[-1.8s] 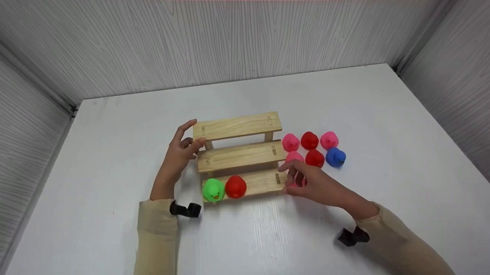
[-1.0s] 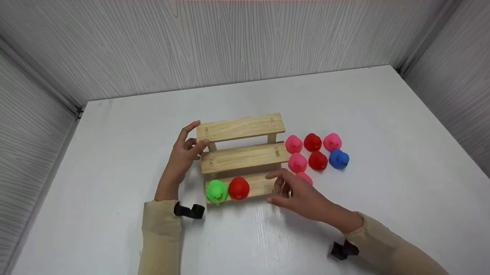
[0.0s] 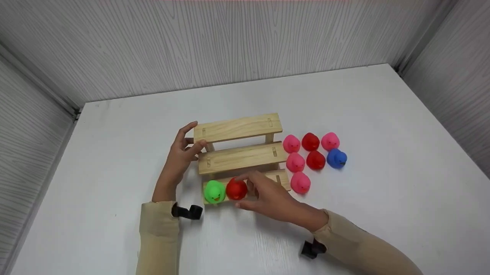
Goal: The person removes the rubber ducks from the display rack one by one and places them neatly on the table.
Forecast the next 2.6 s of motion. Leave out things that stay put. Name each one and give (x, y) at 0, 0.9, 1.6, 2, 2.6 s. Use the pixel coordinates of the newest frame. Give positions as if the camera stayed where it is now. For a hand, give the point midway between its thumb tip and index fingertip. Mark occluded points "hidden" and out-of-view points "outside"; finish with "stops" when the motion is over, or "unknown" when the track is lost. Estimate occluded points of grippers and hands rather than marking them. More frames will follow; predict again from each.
red rubber duck: (237, 189) (236, 189) (248, 187) (268, 181) (286, 175)
right hand: (232, 189) (232, 189) (246, 187) (267, 181) (284, 178)

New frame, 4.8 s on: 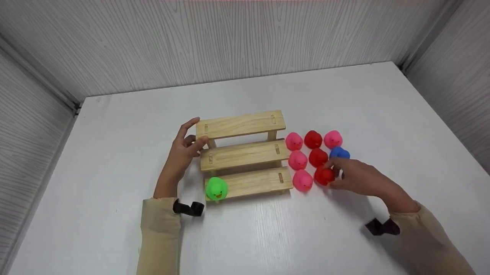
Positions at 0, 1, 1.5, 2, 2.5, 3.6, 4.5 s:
right hand: (324, 177) (327, 176) (332, 170) (330, 168) (315, 165) (260, 175) (221, 183)

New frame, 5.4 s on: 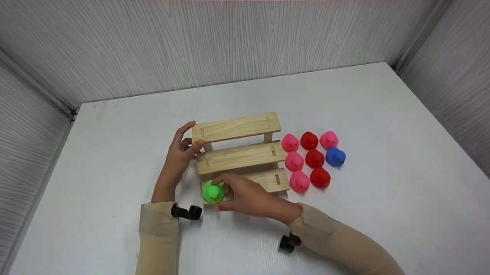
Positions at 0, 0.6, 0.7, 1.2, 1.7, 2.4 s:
green rubber duck: (214, 192) (214, 193) (213, 193) (219, 192) (242, 188) (286, 175)
right hand: (211, 193) (212, 193) (212, 193) (217, 193) (240, 190) (287, 177)

